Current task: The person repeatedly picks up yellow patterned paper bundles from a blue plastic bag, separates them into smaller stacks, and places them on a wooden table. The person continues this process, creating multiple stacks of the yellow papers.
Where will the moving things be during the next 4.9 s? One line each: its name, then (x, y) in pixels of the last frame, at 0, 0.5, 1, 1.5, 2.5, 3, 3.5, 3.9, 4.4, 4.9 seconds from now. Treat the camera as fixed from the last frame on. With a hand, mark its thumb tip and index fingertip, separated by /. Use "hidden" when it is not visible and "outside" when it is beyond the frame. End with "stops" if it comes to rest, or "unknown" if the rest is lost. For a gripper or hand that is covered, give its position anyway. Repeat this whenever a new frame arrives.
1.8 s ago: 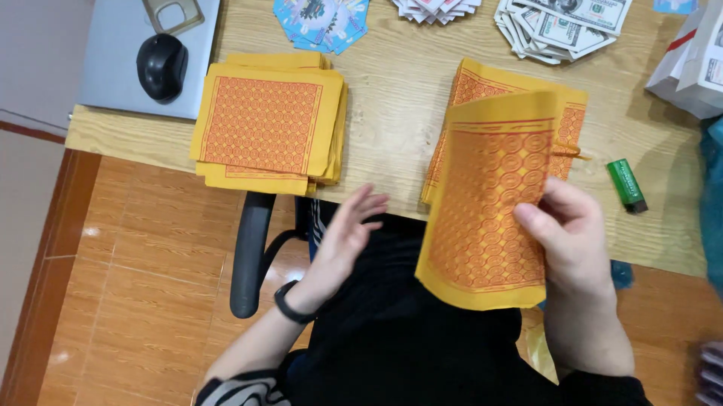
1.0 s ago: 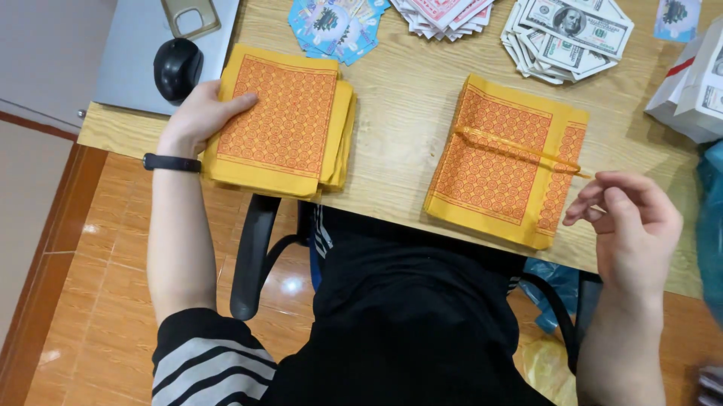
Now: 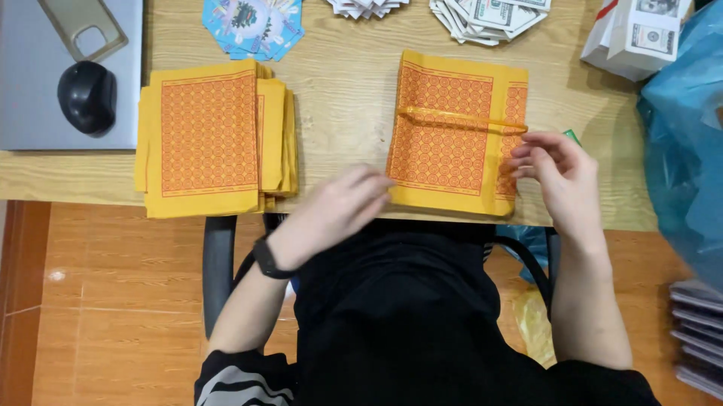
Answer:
yellow patterned paper stack: (447, 132) (447, 132) (443, 137) (455, 204) (467, 140) (460, 144) (447, 129) stops
left hand: (386, 200)/(391, 186) (409, 212)/(421, 175) (422, 193)/(423, 176) (435, 253)/(427, 255) (454, 209)/(442, 153) (444, 177)/(432, 121) (447, 181)/(421, 113) (441, 181)/(419, 115) stops
right hand: (534, 150)/(523, 141) (529, 193)/(517, 150) (534, 156)/(487, 149) (484, 207)/(484, 172) (445, 185)/(458, 164) (452, 150)/(460, 137) (436, 140)/(442, 125) (434, 146)/(440, 127) (433, 148)/(439, 131) (437, 154)/(440, 130)

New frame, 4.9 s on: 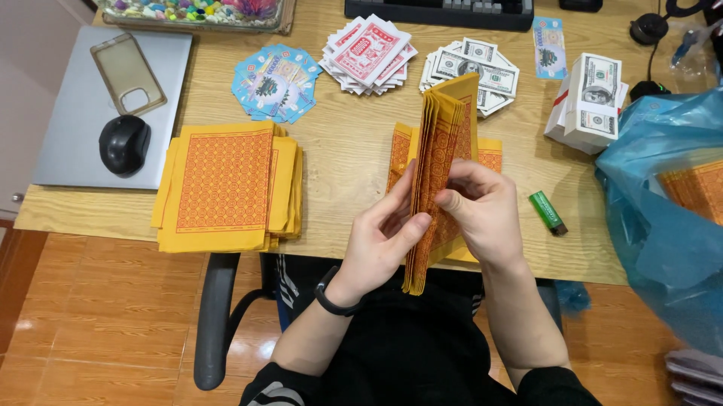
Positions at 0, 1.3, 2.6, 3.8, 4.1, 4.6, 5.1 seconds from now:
yellow patterned paper stack: (438, 178) (445, 196) (395, 212) (224, 179) stops
yellow patterned paper stack: hidden (311, 181) (213, 190) hidden hidden hidden hidden
left hand: (431, 218)/(416, 165) (256, 199)/(252, 182) (300, 269)/(304, 199) (172, 167)/(169, 159) (378, 226)/(395, 197) (413, 226)/(404, 192) (425, 219)/(415, 197)
right hand: (429, 195)/(432, 176) (460, 196)/(469, 194) (441, 208)/(445, 193) (517, 204)/(511, 203) (497, 203)/(492, 195) (467, 215)/(463, 202) (467, 218)/(461, 204)

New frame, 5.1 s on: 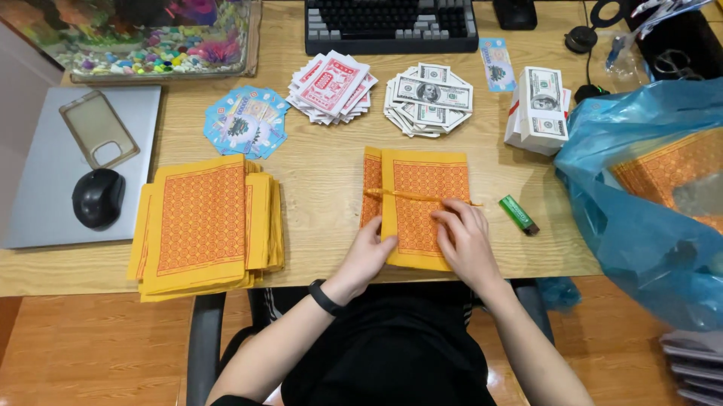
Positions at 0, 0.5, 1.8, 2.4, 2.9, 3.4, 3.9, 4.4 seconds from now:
yellow patterned paper stack: (425, 209) (426, 257) (414, 219) (411, 213) (412, 218) (414, 216) stops
left hand: (402, 233)/(391, 213) (387, 283)/(393, 259) (402, 211)/(400, 177) (419, 236)/(398, 173) (414, 233)/(402, 176) (409, 228)/(407, 179) (415, 228)/(409, 178) (406, 225)/(414, 190)
right hand: (441, 228)/(434, 216) (467, 249)/(463, 252) (422, 234)/(428, 200) (427, 243)/(428, 205) (420, 251)/(424, 205) stops

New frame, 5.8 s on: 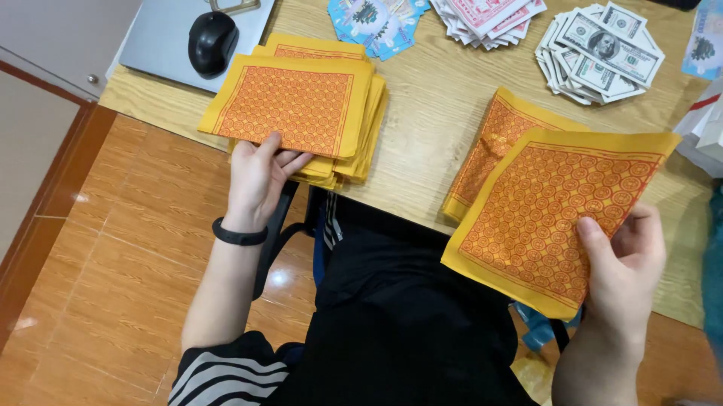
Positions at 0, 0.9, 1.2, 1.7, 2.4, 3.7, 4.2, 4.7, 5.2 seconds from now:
yellow patterned paper stack: (554, 217) (462, 210) (395, 147) (303, 106) stops
yellow patterned paper stack: (503, 135) (503, 135) (503, 135) (503, 135) (503, 135) (503, 135) (592, 171) (596, 213) (584, 225)
left hand: (279, 132)/(273, 137) (395, 213)/(420, 205) (345, 164)/(350, 163) (280, 79)/(276, 84) (301, 95)/(285, 64) (511, 232)/(502, 175) (504, 250)/(509, 189) (492, 268)/(521, 256) (476, 213)/(487, 203)
right hand: (586, 222)/(611, 215) (502, 227)/(522, 203) (500, 201)/(507, 176) (544, 190)/(551, 175) (618, 184)/(624, 174) (555, 215)/(589, 187) (575, 212)/(555, 228) (550, 217)/(544, 205) (550, 243)/(548, 218)

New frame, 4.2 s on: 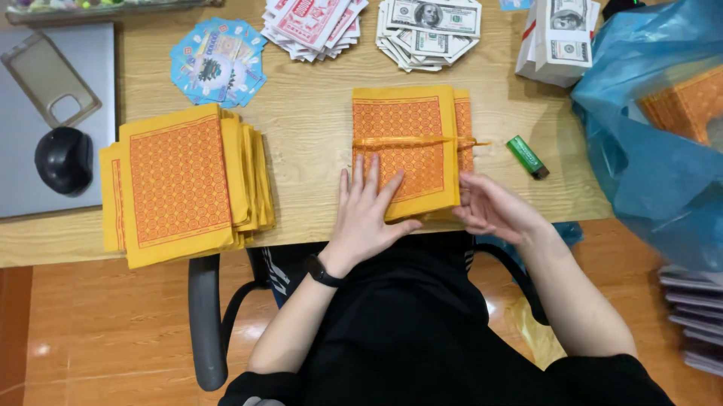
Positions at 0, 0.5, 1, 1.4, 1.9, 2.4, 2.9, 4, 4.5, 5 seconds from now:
yellow patterned paper stack: (404, 152) (422, 189) (416, 200) (411, 148) (400, 173) (399, 173) (399, 174) (407, 183) (481, 180) (472, 184)
yellow patterned paper stack: hidden hidden hidden hidden hidden hidden hidden (367, 175) (161, 178) (156, 191)
left hand: (420, 229)/(400, 173) (412, 252)/(428, 232) (376, 210)/(385, 195) (402, 200)/(382, 144) (409, 193)/(386, 142) (404, 194)/(384, 145) (405, 195)/(387, 144) (372, 190)/(375, 156) (161, 210)/(164, 212) (133, 222)/(149, 251)
right hand: (459, 170)/(450, 192) (445, 182)/(443, 171) (451, 206)/(443, 185) (395, 195)/(411, 145) (400, 173)/(402, 154) (398, 175)/(396, 151) (395, 178)/(397, 149) (383, 198)/(393, 167) (494, 180)/(497, 140) (489, 185)/(495, 147)

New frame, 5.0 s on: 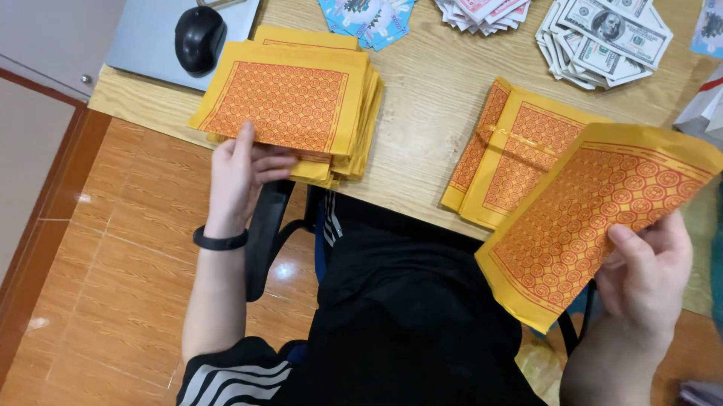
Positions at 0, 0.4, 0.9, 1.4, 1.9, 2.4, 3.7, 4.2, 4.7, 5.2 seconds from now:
yellow patterned paper stack: (590, 220) (501, 227) (285, 81) (299, 98) (292, 102) (300, 108) stops
yellow patterned paper stack: (528, 156) (528, 156) (528, 156) (528, 156) (528, 156) (528, 156) (531, 182) (502, 206) (470, 225) (424, 236)
left hand: (250, 121)/(250, 155) (393, 234)/(423, 182) (255, 70)/(259, 63) (275, 85)/(267, 80) (264, 92)/(248, 90) (475, 212)/(492, 196) (488, 193)/(481, 151) (456, 193)/(477, 160) (414, 206)/(441, 173) (368, 216)/(401, 192)
right hand: (615, 229)/(638, 192) (532, 247)/(531, 205) (529, 211)/(527, 189) (563, 201)/(559, 183) (568, 203)/(564, 185) (559, 217)/(555, 196) (570, 196)/(585, 173) (576, 191)/(585, 169) (564, 199)/(567, 195) (575, 204)/(588, 182)

